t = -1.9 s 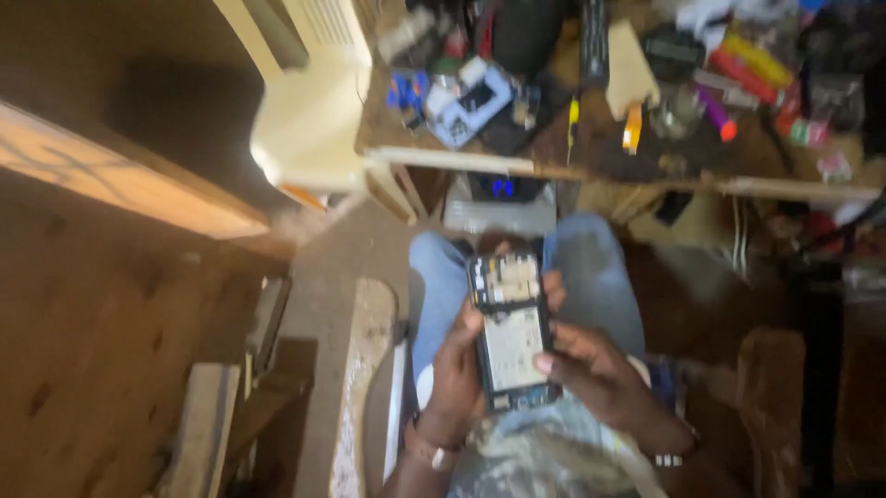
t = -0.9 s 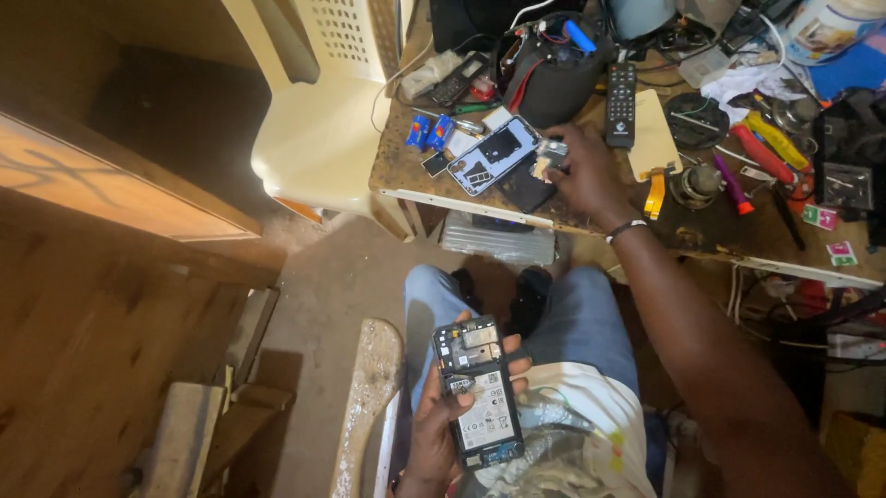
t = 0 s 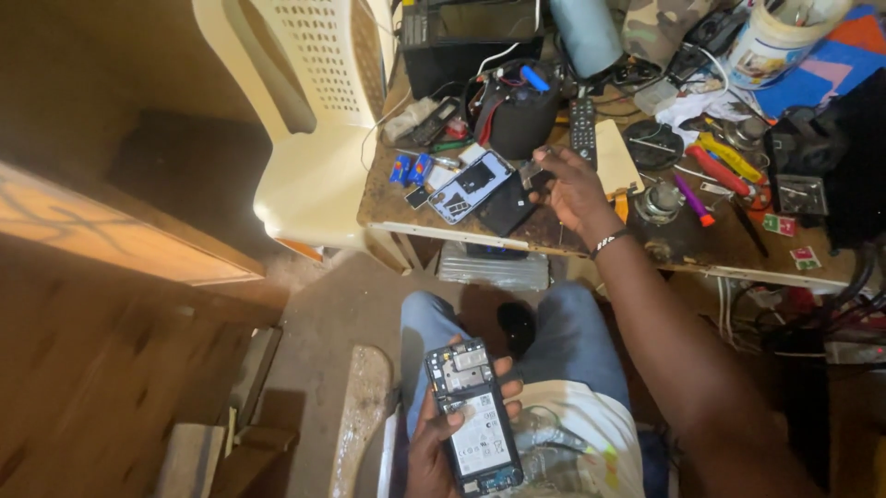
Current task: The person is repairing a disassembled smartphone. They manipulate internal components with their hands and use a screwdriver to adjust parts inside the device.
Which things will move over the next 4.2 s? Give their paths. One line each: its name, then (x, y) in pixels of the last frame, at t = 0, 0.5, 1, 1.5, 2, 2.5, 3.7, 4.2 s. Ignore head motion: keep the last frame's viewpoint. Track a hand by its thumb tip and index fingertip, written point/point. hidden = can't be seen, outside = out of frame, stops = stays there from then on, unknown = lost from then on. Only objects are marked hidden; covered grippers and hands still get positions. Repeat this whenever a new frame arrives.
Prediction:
opened smartphone with exposed battery: (475, 418) (477, 402) (482, 395) (504, 400) (500, 403) (516, 420) (522, 419) (528, 421)
blue phone motherboard: (534, 176) (533, 190) (538, 239) (522, 314) (521, 334) (523, 361) (519, 372) (522, 369)
left hand: (464, 413)/(459, 344) (469, 398)/(468, 331) (473, 390)/(474, 327) (462, 372)/(527, 351) (459, 374)/(520, 358) (479, 373)/(534, 347) (505, 394)/(526, 366) (505, 385)/(548, 354)
right hand: (536, 154)/(541, 153) (545, 185)/(555, 183) (561, 239)/(562, 221) (563, 340)/(548, 330) (556, 351)/(547, 331) (556, 387)/(520, 352) (574, 402)/(567, 367) (592, 403)/(581, 349)

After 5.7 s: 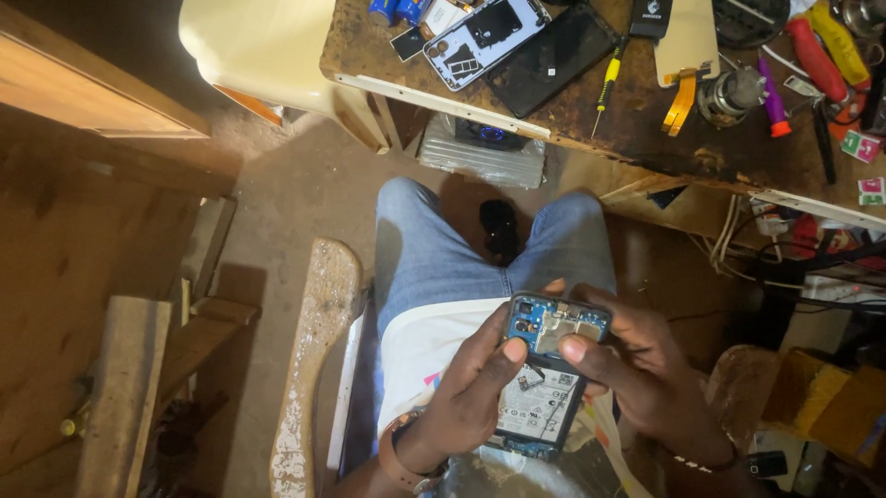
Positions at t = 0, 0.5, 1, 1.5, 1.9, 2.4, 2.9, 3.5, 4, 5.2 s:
opened smartphone with exposed battery: (545, 378) (539, 373) (539, 377) (530, 360) (528, 359) (531, 364) (528, 361) (530, 364) (529, 362) (529, 376)
blue phone motherboard: (558, 326) (548, 323) (548, 316) (535, 305) (530, 307) (534, 311) (531, 310) (534, 318) (543, 324) (542, 326)
left hand: (521, 340)/(557, 285) (517, 339)/(546, 280) (519, 330)/(551, 292) (500, 327)/(540, 272) (498, 327)/(531, 272) (503, 327)/(537, 277) (500, 323)/(535, 281) (504, 341)/(544, 285) (509, 334)/(558, 291) (497, 333)/(555, 289)
right hand: (567, 343)/(540, 301) (592, 337)/(588, 326) (583, 330)/(596, 329) (604, 327)/(597, 314) (575, 343)/(576, 326) (566, 343)/(581, 354) (557, 333)/(583, 355) (573, 314)/(579, 296) (586, 310)/(594, 314) (574, 336)/(584, 323)

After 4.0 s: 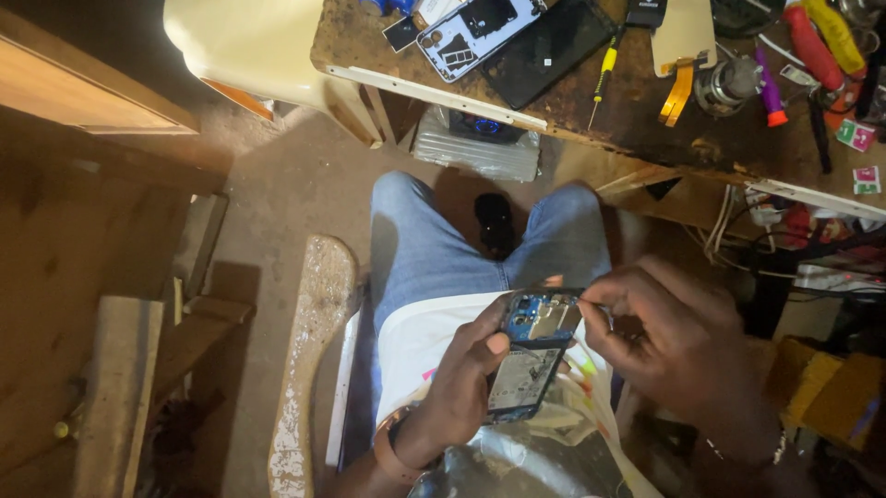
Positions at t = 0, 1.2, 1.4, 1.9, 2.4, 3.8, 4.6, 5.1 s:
opened smartphone with exposed battery: (529, 357) (528, 371) (525, 366) (524, 363) (530, 360) (525, 375) (536, 378) (535, 379)
blue phone motherboard: (543, 318) (541, 320) (536, 315) (541, 320) (546, 323) (538, 331) stops
left hand: (509, 329)/(557, 285) (496, 328)/(554, 283) (489, 325)/(546, 280) (504, 333)/(558, 287) (507, 326)/(554, 279) (507, 343)/(557, 290) (510, 342)/(543, 284) (518, 351)/(543, 283)
right hand: (586, 303)/(593, 308) (574, 330)/(583, 316) (588, 317)/(596, 301) (590, 309)/(590, 314) (592, 315)/(603, 328) (579, 334)/(563, 317) (591, 339)/(580, 324) (577, 341)/(588, 336)

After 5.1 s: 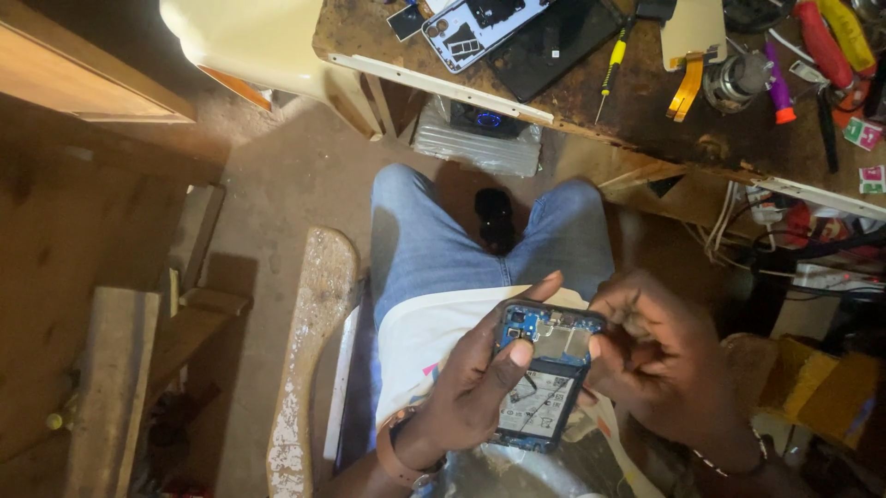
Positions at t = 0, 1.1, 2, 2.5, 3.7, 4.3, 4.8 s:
opened smartphone with exposed battery: (543, 376) (550, 374) (539, 371) (531, 368) stops
blue phone motherboard: (551, 333) (568, 332) (545, 322) (536, 315) (527, 311) stops
left hand: (528, 347)/(552, 279) (540, 352)/(536, 265) (525, 335)/(543, 272) (519, 326)/(536, 270) (508, 325)/(525, 267) (510, 325)/(528, 265) (514, 332)/(525, 265)
right hand: (586, 338)/(597, 333) (528, 336)/(535, 334) (580, 336)/(566, 329) (570, 318)/(568, 324) (565, 340)/(548, 314) (565, 339)/(549, 315) (564, 342)/(551, 326)

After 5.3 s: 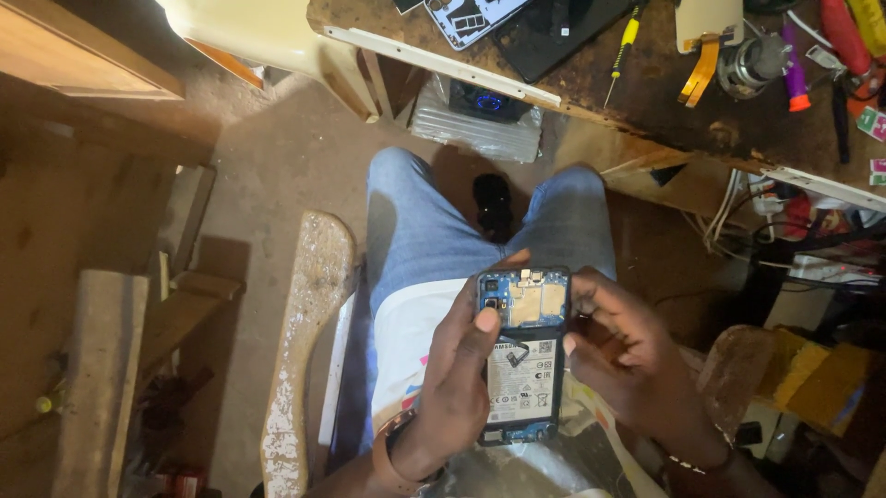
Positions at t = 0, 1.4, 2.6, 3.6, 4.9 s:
opened smartphone with exposed battery: (522, 357) (479, 316) (569, 391) (561, 389) (558, 382)
blue phone motherboard: (525, 299) (461, 253) (547, 440) (542, 439) (538, 433)
left hand: (488, 312)/(524, 260) (447, 311)/(422, 274) (582, 357)/(592, 279) (548, 338)/(574, 294) (550, 350)/(573, 292)
right hand: (557, 341)/(543, 301) (538, 379)/(533, 288) (606, 350)/(589, 305) (577, 361)/(562, 347) (578, 355)/(573, 336)

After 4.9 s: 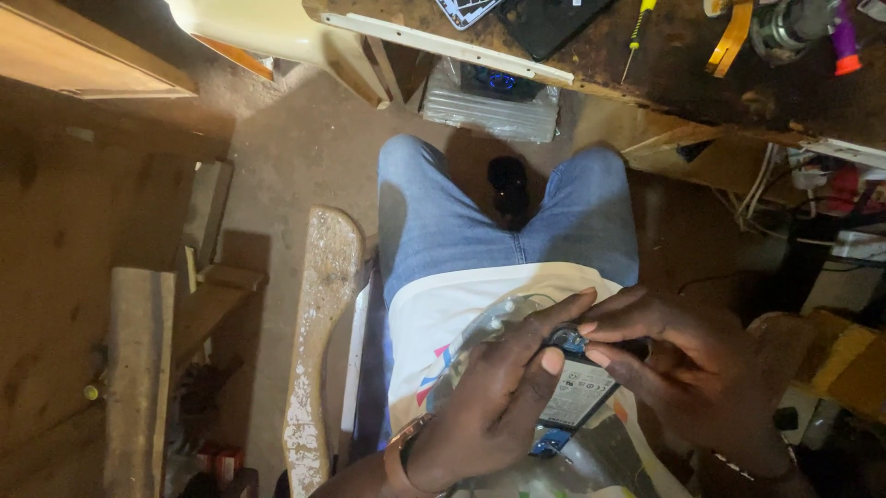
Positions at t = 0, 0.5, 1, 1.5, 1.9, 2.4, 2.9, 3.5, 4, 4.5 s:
opened smartphone with exposed battery: (570, 387) (569, 380) (566, 393) (568, 400) (570, 405) (573, 406) (576, 383) (519, 301) (581, 343) (564, 350)
blue phone motherboard: (550, 440) hidden hidden hidden hidden hidden (562, 437) (560, 355) (615, 306) (579, 309)
left hand: (559, 358)/(586, 292) (581, 374)/(596, 312) (589, 400)/(595, 326) (594, 406)/(601, 335) (590, 408)/(606, 346) (595, 416)/(605, 345) (558, 363)/(561, 279) (468, 273)/(459, 233) (514, 337)/(550, 319) (574, 337)/(577, 325)
right hand: (593, 357)/(588, 337) (598, 373)/(596, 353) (600, 397)/(596, 383) (594, 409)/(599, 391) (595, 408)/(596, 394) (592, 406)/(624, 404) (586, 349)/(602, 307) (604, 332)/(554, 302) (646, 279)/(604, 257) (610, 345)/(572, 257)

